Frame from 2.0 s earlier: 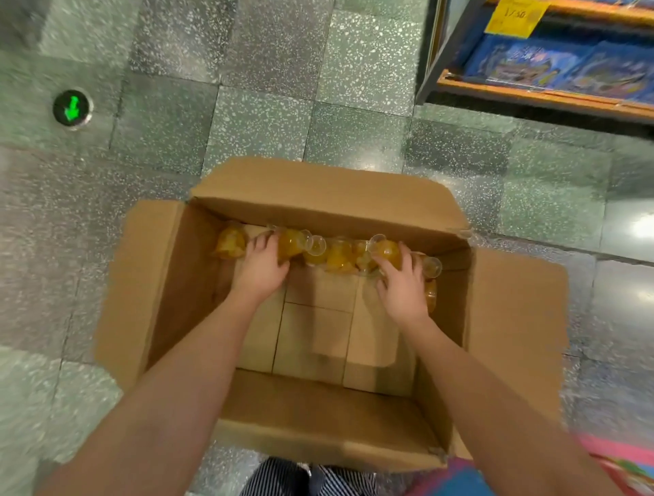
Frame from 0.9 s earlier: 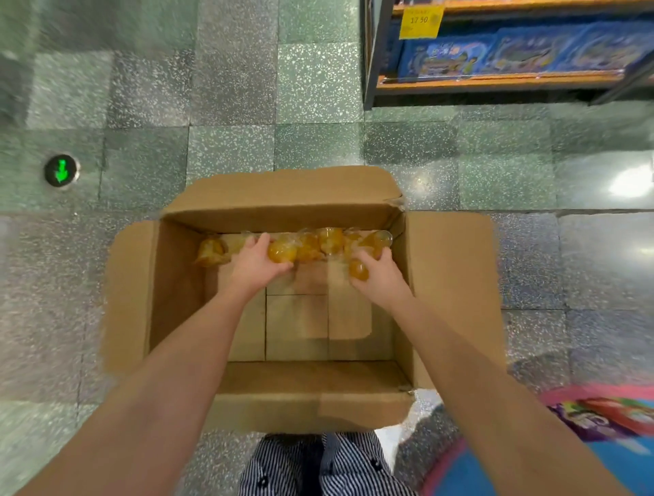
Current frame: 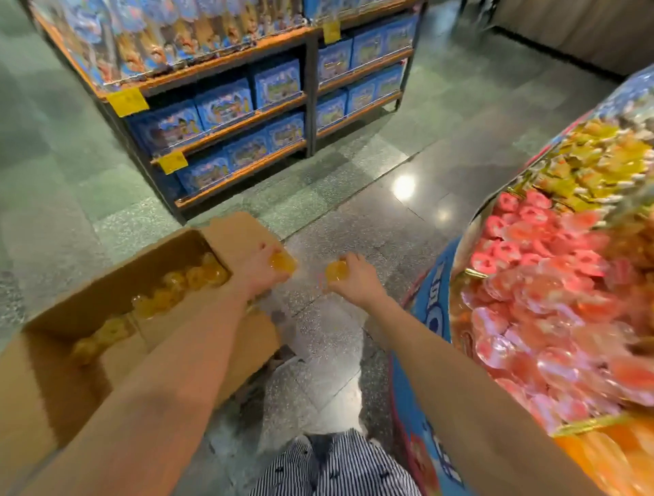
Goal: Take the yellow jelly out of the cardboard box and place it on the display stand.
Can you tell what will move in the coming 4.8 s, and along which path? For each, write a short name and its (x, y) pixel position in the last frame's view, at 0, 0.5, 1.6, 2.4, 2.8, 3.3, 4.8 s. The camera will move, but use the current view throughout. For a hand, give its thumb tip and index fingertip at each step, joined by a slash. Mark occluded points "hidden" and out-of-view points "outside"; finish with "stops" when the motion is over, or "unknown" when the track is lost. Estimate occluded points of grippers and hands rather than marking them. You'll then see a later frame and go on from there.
yellow jelly cup: (283, 263) (524, 326) outside outside outside outside hidden
yellow jelly cup: (337, 271) (634, 388) hidden outside outside outside outside
left hand: (291, 276)/(280, 250) (545, 356)/(518, 315) outside outside outside outside (438, 489)/(434, 433)
right hand: (326, 286)/(339, 261) (584, 386)/(601, 350) outside outside outside outside outside

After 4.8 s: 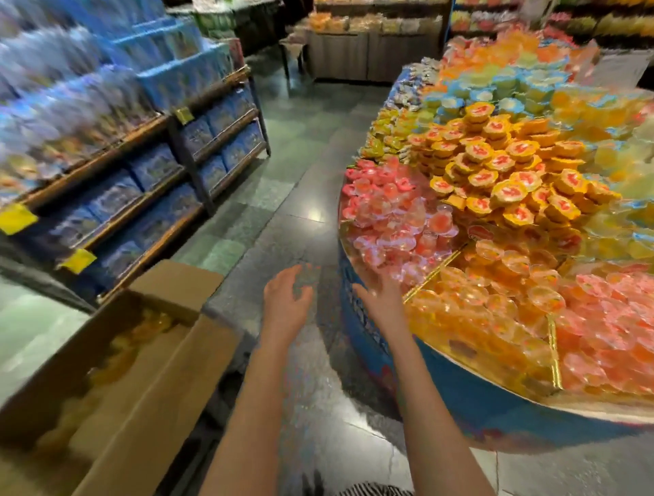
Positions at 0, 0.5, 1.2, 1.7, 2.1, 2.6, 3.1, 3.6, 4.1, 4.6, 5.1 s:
yellow jelly cup: hidden hidden (93, 381) (93, 381) (90, 381) (96, 388) (111, 395) (73, 399) (24, 365) (181, 297) (384, 282)
yellow jelly cup: hidden hidden (114, 364) (114, 364) (110, 366) (119, 374) (140, 371) (114, 364) (96, 332) (246, 286) (448, 293)
left hand: (308, 284)/(299, 265) (58, 342)/(48, 328) (23, 394)/(16, 387) (73, 375)/(63, 384) (89, 373)/(87, 381) (98, 378)/(94, 388) (116, 384)/(102, 399) (52, 393)/(56, 404) (30, 348)/(8, 362) (194, 289)/(168, 287) (405, 280)/(373, 271)
right hand: (351, 285)/(366, 270) (118, 324)/(145, 302) (71, 360)/(81, 344) (99, 361)/(91, 355) (119, 365)/(106, 368) (123, 363)/(110, 373) (141, 368)/(132, 374) (106, 362)/(101, 355) (64, 360)/(89, 318) (219, 301)/(247, 270) (429, 296)/(458, 277)

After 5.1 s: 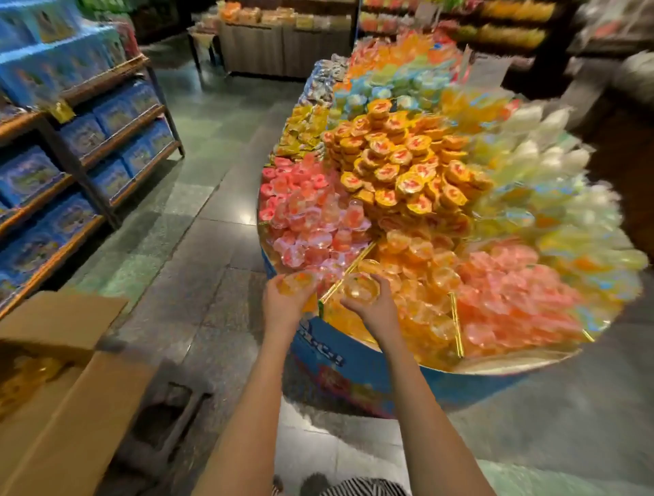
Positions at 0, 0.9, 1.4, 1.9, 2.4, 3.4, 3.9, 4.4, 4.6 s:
yellow jelly cup: (297, 286) (389, 251) (394, 255) (398, 255) (399, 253) (402, 255) (402, 255) hidden hidden
yellow jelly cup: (361, 289) (422, 267) (421, 265) (424, 267) (425, 266) (427, 269) (427, 269) hidden hidden
left hand: (317, 283)/(286, 276) (400, 258)/(380, 239) (403, 262)/(388, 245) (407, 263)/(393, 245) (407, 258)/(393, 244) (390, 269)/(378, 255) (306, 328)/(294, 311) (99, 398)/(82, 386) outside
right hand: (341, 295)/(369, 272) (410, 263)/(434, 260) (406, 261)/(432, 260) (410, 264)/(435, 264) (412, 263)/(438, 265) (407, 284)/(428, 281) (341, 332)/(363, 319) (153, 378)/(177, 352) (40, 435)/(78, 397)

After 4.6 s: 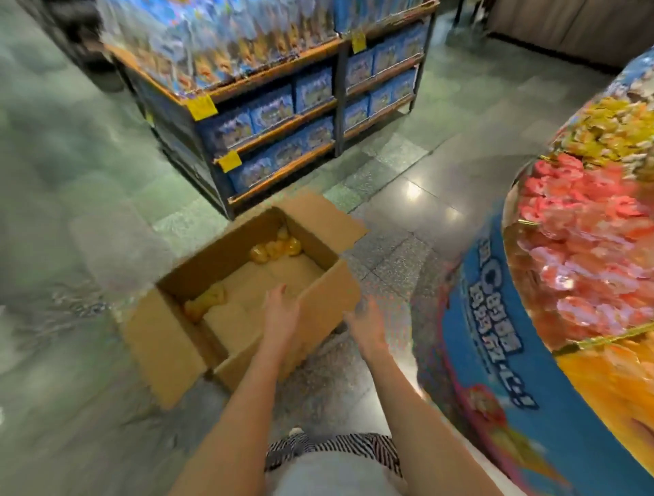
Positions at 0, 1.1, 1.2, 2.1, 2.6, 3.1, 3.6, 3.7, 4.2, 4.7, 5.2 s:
pale yellow jelly cup: (214, 296) (214, 296) (214, 296) (218, 294) (235, 288) (199, 288) (288, 250) (328, 254) (566, 354) outside outside
yellow jelly cup: (276, 248) (276, 248) (276, 248) (274, 256) (284, 267) (267, 271) (367, 277) (403, 289) outside outside outside
left hand: (299, 301)/(284, 288) (222, 288)/(208, 289) (221, 288)/(206, 290) (226, 288)/(208, 297) (241, 278)/(225, 287) (205, 277)/(185, 283) (289, 247)/(273, 229) (333, 250)/(322, 234) (585, 367)/(576, 335) outside outside
right hand: (340, 313)/(359, 299) (270, 254)/(268, 246) (270, 250)/(267, 240) (277, 257)/(268, 254) (272, 267)/(272, 265) (255, 259)/(276, 251) (363, 271)/(379, 264) (399, 285)/(415, 279) outside outside outside

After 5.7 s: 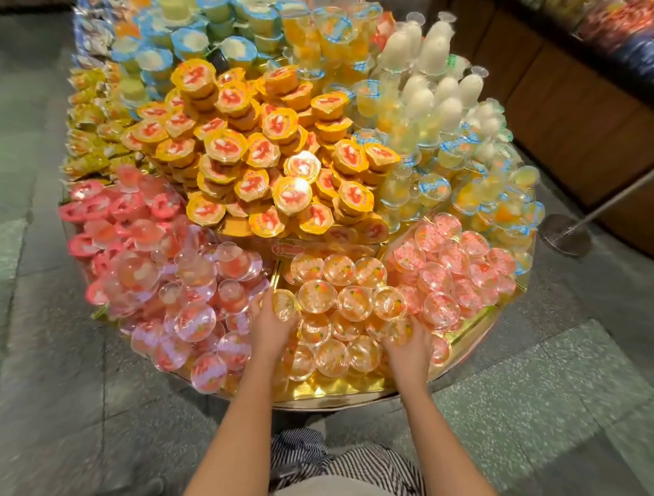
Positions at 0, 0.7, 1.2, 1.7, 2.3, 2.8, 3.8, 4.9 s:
left hand: (300, 314)/(272, 288) (303, 312)/(271, 290) (294, 313)/(269, 291) (303, 374)/(279, 348) outside outside outside outside
right hand: (379, 334)/(411, 316) (377, 332)/(418, 325) (377, 338)/(414, 328) (382, 372)/(417, 350) outside outside outside outside

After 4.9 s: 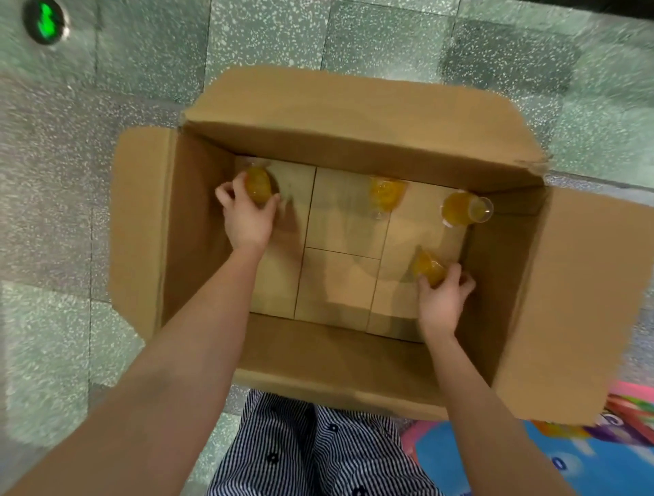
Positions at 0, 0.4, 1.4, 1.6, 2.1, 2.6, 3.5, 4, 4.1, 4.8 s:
yellow jelly cup: (257, 185) (262, 208) (240, 406) outside outside outside outside outside outside outside
yellow jelly cup: (429, 268) (410, 271) outside outside outside outside outside outside outside outside
left hand: (276, 195)/(246, 175) (276, 215)/(249, 198) outside/(218, 397) outside outside outside outside outside outside outside
right hand: (423, 276)/(443, 266) (407, 280)/(419, 269) outside outside outside outside outside outside outside outside

